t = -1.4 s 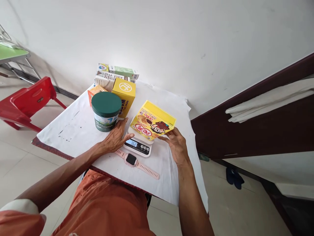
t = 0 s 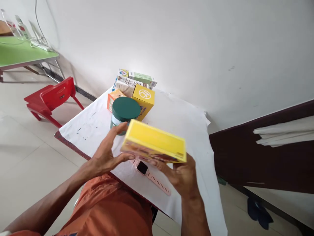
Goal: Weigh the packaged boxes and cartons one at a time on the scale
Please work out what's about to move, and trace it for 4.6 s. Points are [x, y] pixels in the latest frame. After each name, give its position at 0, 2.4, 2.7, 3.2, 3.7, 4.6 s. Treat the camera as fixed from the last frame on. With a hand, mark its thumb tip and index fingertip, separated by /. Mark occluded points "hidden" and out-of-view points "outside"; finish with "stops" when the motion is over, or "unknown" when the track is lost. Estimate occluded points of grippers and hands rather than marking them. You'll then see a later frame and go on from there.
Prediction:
yellow chocolate snack box: [154, 143] [98, 103] stops
yellow WATER carton: [143, 100] hidden [174, 125] [172, 126] [168, 124] hidden
left hand: [133, 157]/[128, 127] [145, 153]/[139, 133] [146, 142]/[141, 128] [143, 135]/[140, 128] stops

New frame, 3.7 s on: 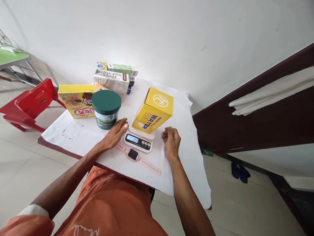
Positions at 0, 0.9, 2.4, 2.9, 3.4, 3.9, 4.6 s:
yellow WATER carton: [153, 111] hidden [178, 85] stops
green lidded canister: [106, 109] [106, 109] [106, 109] [106, 109] [132, 94] [155, 112] [153, 113]
left hand: [128, 124]/[128, 119] [127, 124]/[127, 120] [128, 124]/[130, 122] [126, 127]/[130, 125] stops

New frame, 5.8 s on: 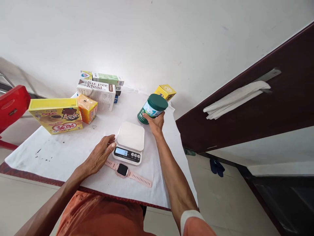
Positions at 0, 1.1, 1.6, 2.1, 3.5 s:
yellow chocolate snack box: [57, 116] [57, 116] [50, 116] [143, 122] [141, 131]
green lidded canister: [153, 109] [150, 96] stops
left hand: [114, 142]/[116, 137] [117, 144]/[119, 139] [114, 144]/[116, 143] [116, 146]/[116, 139] [114, 123]/[115, 122]

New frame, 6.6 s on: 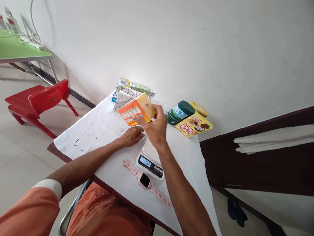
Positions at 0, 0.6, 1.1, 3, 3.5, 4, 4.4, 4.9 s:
small orange box: [137, 110] [165, 146] [165, 147] [186, 130] [187, 129] [191, 127] stops
white Super Meal box: [128, 99] [128, 99] [128, 99] [128, 99] [128, 99] [128, 99] [132, 100] [140, 98]
left hand: [143, 135]/[144, 133] [142, 134]/[143, 133] [142, 135]/[143, 134] [143, 133]/[143, 133] [144, 133]/[143, 133] [139, 114]/[137, 105] [130, 102]/[130, 86] [138, 103]/[133, 85]
right hand: [135, 115]/[147, 109] [164, 150]/[175, 140] [195, 154]/[186, 146] [185, 133]/[192, 135] [188, 131]/[194, 129] [178, 141]/[179, 141] [180, 143]/[179, 142] [182, 142]/[180, 142]

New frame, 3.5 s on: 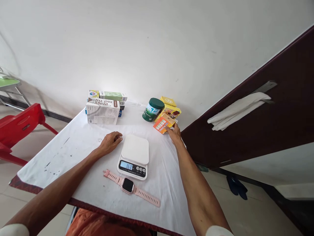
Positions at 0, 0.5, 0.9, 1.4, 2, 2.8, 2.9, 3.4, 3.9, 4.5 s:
white Super Meal box: [103, 111] [103, 111] [105, 110] [108, 107] [144, 136] [149, 138] [150, 136] [165, 119] stops
left hand: [121, 138]/[122, 138] [109, 121]/[106, 114] [102, 112]/[98, 97] [104, 111]/[96, 97] [138, 139]/[137, 120] [137, 140]/[145, 120] [138, 137]/[146, 120] [154, 117]/[161, 107] [154, 120]/[163, 108] [130, 108]/[130, 93]
right hand: [164, 125]/[169, 122] [156, 137]/[159, 137] [158, 138]/[158, 138] [158, 137]/[158, 138] [160, 138]/[159, 138] [158, 138]/[158, 138] [159, 138]/[159, 138] [164, 137]/[164, 137] [159, 137]/[158, 133] [157, 138]/[157, 134]

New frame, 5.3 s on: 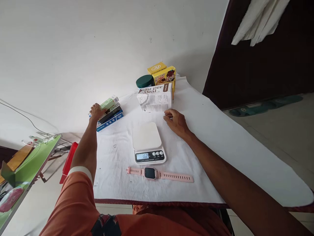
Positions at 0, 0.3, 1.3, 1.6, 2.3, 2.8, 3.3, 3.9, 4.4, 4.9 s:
long light green box: [107, 105] [110, 106] [144, 132] [147, 131] [191, 109] [192, 108] [185, 112] stops
black and white R&O box: [110, 114] [110, 114] [110, 114] [110, 114] [110, 114] [110, 114] [110, 114] [112, 112] [114, 112] [148, 133]
left hand: [107, 109]/[101, 106] [107, 113]/[100, 108] [132, 133]/[125, 119] [144, 137]/[140, 125] [183, 114]/[180, 106] [184, 117]/[183, 111] [115, 110]/[111, 102] [114, 118]/[109, 114] [113, 118]/[110, 115] [138, 137]/[134, 131]
right hand: [165, 117]/[163, 115] [165, 117]/[163, 115] [165, 117]/[163, 115] [169, 121]/[166, 119] [185, 147]/[181, 147] [190, 159]/[183, 149] [165, 135]/[170, 141] [164, 135]/[171, 140] [164, 135]/[170, 140] [164, 134]/[172, 140]

